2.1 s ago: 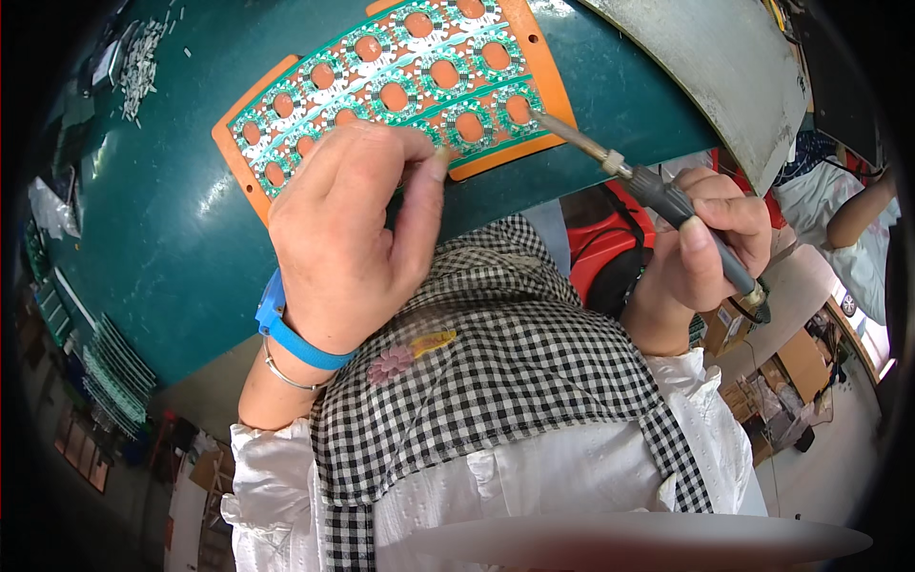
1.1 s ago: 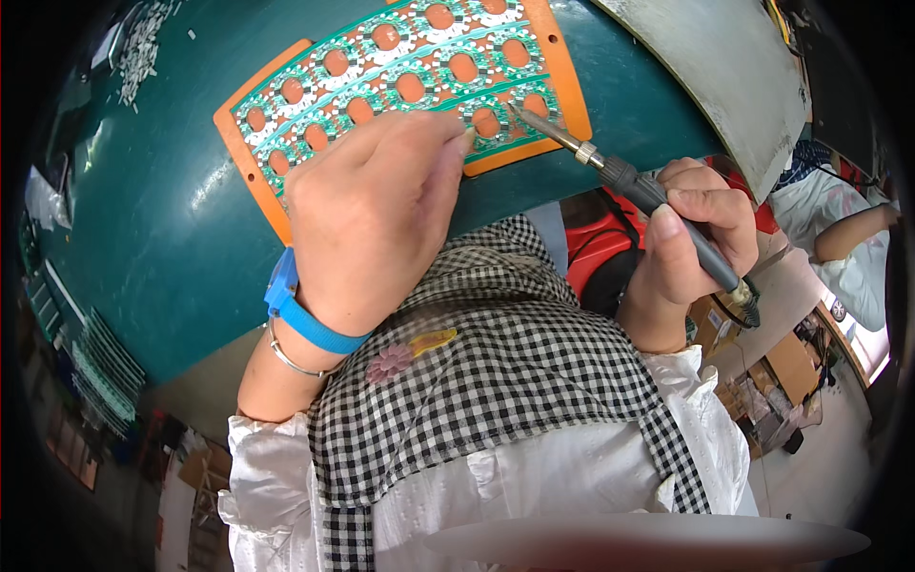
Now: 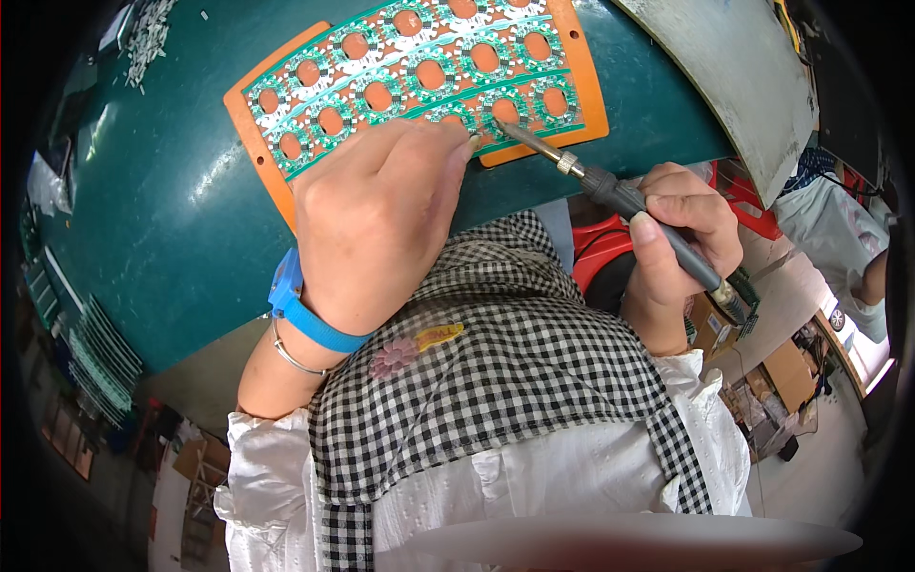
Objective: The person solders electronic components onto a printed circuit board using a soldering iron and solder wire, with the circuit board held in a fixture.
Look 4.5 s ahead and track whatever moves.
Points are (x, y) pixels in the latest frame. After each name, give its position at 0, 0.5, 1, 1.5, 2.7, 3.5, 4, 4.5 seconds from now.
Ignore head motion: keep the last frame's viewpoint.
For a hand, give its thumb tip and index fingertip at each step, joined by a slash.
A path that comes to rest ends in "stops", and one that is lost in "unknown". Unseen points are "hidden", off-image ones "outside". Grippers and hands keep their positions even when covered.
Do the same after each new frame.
soldering iron: (622, 200) (616, 211) (619, 202) (623, 203) (610, 203) (577, 219) (606, 212) (588, 220)
solder wire: (483, 132) (490, 136) (447, 140) (454, 141) (468, 140) (449, 153) (435, 164) (456, 153)
left hand: (455, 146)/(458, 137) (466, 155)/(464, 141) (420, 155)/(416, 151) (426, 158)/(424, 154) (438, 158)/(436, 154) (424, 169)/(421, 163) (411, 184)/(404, 179) (434, 168)/(429, 165)
right hand: (633, 215)/(661, 207) (618, 228)/(652, 221) (637, 229)/(669, 216) (641, 223)/(671, 215) (619, 221)/(653, 213) (583, 239)/(619, 231) (616, 237)/(650, 228) (597, 231)/(629, 224)

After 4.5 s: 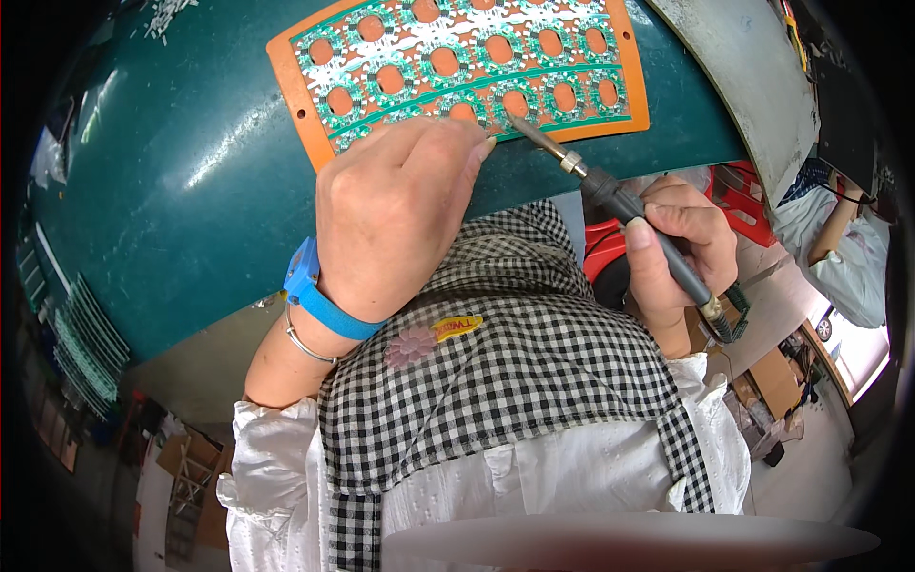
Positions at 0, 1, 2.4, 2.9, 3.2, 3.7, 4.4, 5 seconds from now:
soldering iron: (620, 206) (609, 196) (586, 169) (597, 178) (562, 184) (571, 184) (550, 183) (573, 177)
solder wire: (499, 132) (482, 126) (449, 102) (425, 129) (424, 118) (424, 133) (404, 114) (393, 141)
left hand: (474, 144)/(472, 140) (451, 139)/(451, 132) (430, 119)/(424, 111) (402, 139)/(394, 136) (402, 137)/(397, 127) (394, 144)/(388, 137) (385, 137)/(377, 131) (367, 160)/(363, 152)
right hand: (628, 217)/(659, 212) (613, 210)/(647, 204) (590, 183)/(624, 175) (604, 199)/(640, 189) (562, 203)/(599, 189) (576, 205)/(613, 187) (543, 201)/(586, 183) (567, 210)/(611, 190)

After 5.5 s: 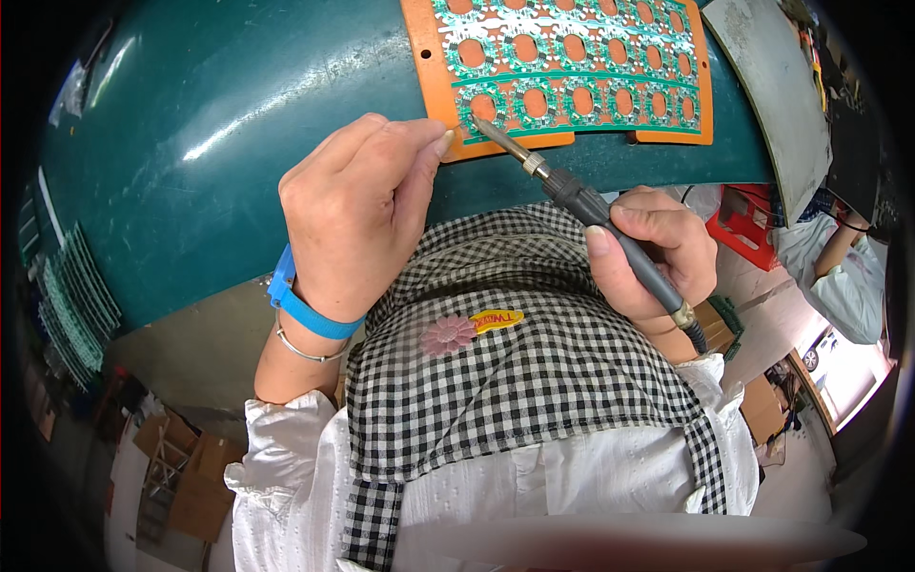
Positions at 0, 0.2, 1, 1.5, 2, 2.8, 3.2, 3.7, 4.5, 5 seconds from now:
soldering iron: (588, 207) (587, 209) (608, 199) (716, 188) (864, 151) hidden hidden hidden (739, 134) (717, 88)
solder wire: (460, 127) (468, 125) (452, 141) (402, 170) hidden hidden hidden hidden (413, 127) (379, 115)
green circuit board panel: (578, 50) (578, 50) (578, 50) (578, 50) (579, 58) (577, 40) (574, 46) (179, 83) (139, 186) (139, 186)
left hand: (435, 140)/(435, 136) (444, 140)/(444, 133) (423, 157)/(425, 149) (438, 166)/(383, 166) (480, 159)/(528, 3) (539, 126)/outside (567, 118)/outside (221, 122)/(127, 105) (403, 128)/(398, 109) (387, 90)/(389, 71)
right hand: (578, 230)/(623, 216) (577, 231)/(622, 219) (606, 219)/(645, 210) (738, 226)/(764, 218) unknown

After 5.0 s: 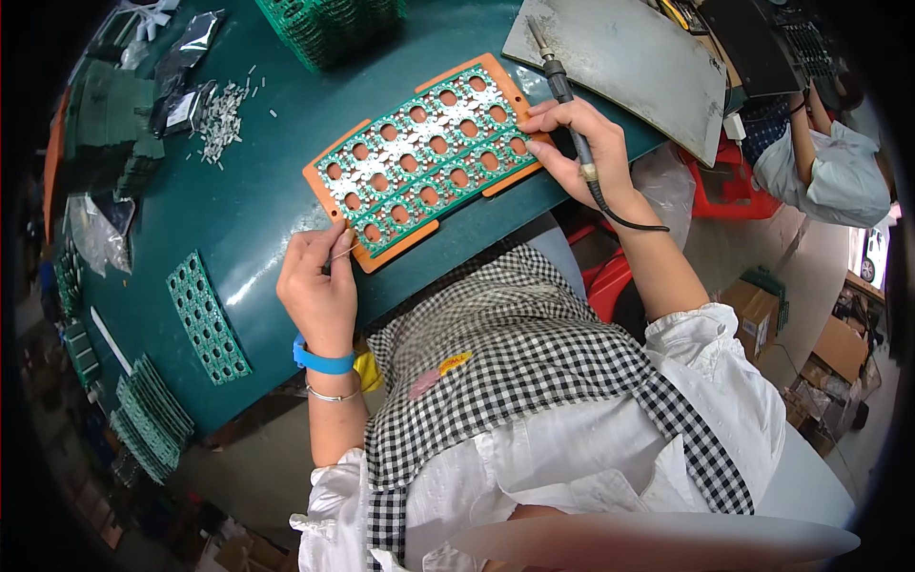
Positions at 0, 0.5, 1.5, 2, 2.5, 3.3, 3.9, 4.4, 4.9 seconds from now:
soldering iron: (565, 100) (545, 56) (470, 44) (476, 45) (729, 109) (584, 63) (596, 64) (736, 138) (740, 190)
solder wire: (346, 249) (324, 216) (363, 156) (352, 153) (322, 178) hidden hidden hidden (314, 204)
green circuit board panel: (425, 159) (429, 155) (431, 158) (429, 157) (426, 156) hidden hidden (400, 170) (400, 170)
gray metal plate: (626, 64) (626, 64) (626, 64) (626, 64) (628, 52) (427, 149) (439, 146) (579, 99) (645, 79)
left hand: (345, 232)/(341, 220) (322, 196)/(318, 173) (388, 156)/(368, 129) (377, 158)/(355, 136) (335, 177)/(321, 156) (317, 211)/(290, 194) (328, 206)/(297, 189) (369, 215)/(326, 149) (305, 212)/(305, 213)
right hand: (539, 140)/(540, 121) (518, 88)/(519, 63) (456, 103)/(456, 67) (465, 96)/(459, 63) (709, 104)/(729, 93) (553, 90)/(556, 58) (556, 80)/(562, 58) (718, 128)/(727, 116) (727, 160)/(741, 163)

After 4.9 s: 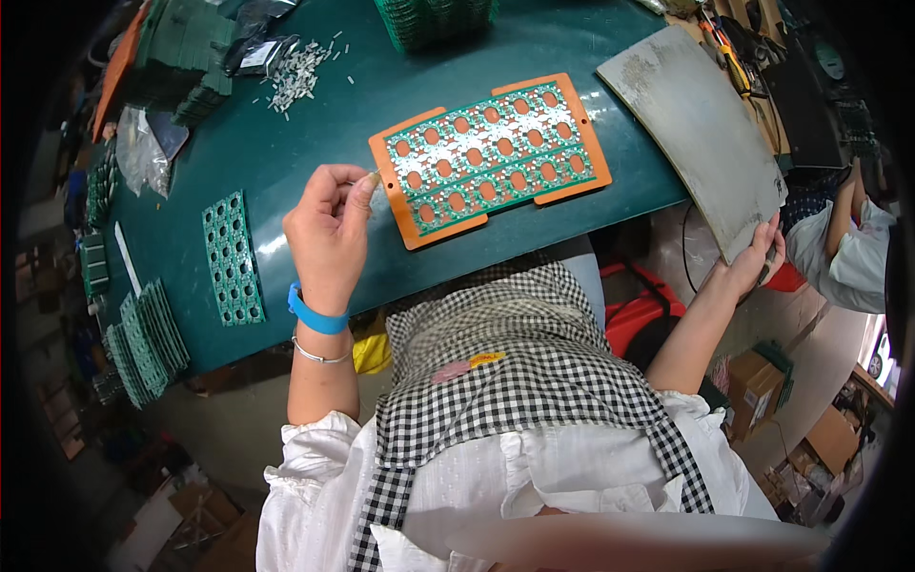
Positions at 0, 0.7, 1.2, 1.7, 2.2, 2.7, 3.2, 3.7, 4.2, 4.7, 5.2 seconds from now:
soldering iron: (772, 255) (530, 198) (499, 192) (511, 185) (511, 182) (497, 188) (516, 189) (542, 176) (530, 177) (545, 179) (554, 175)
solder wire: (377, 172) (387, 157) (413, 160) (402, 176) (416, 152) (416, 152) (434, 156) (434, 148) (442, 142) (459, 146) (453, 154)
left hand: (367, 176)/(366, 178) (369, 168)/(364, 168) (401, 173)/(395, 170) (396, 185)/(386, 185) (405, 160)/(402, 159) (409, 166)/(400, 166) (429, 168)/(415, 171) (422, 159)/(411, 159) (434, 156)/(425, 153) (452, 159)/(439, 156) (436, 167)/(426, 165)
right hand: (765, 223)/(778, 229) (532, 226)/(533, 180) (501, 208)/(505, 183) (512, 201)/(521, 173) (513, 194)/(525, 168) (502, 202)/(510, 179) (519, 205)/(528, 182) (551, 192)/(566, 167) (533, 194)/(542, 168) (550, 191)/(560, 171) (560, 188)/(573, 170)

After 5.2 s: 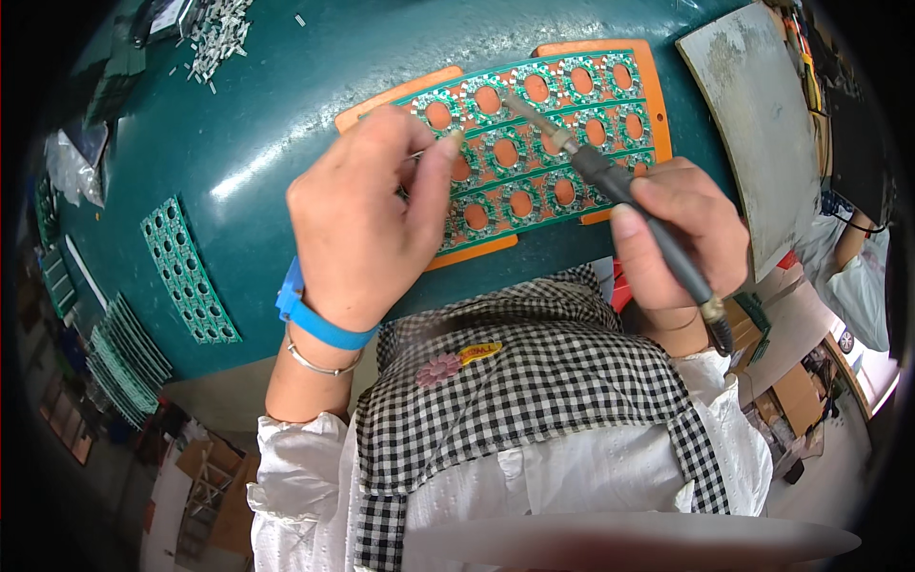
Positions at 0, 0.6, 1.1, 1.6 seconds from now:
soldering iron: (615, 186) (595, 179) (633, 176) (618, 170)
solder wire: (466, 129) (438, 118) (465, 119) (481, 104)
left hand: (441, 146)/(428, 148) (419, 131)/(410, 135) (440, 129)/(428, 127) (466, 122)/(451, 116)
right hand: (617, 203)/(643, 189) (602, 197)/(622, 176) (642, 194)/(664, 175) (620, 183)/(642, 165)

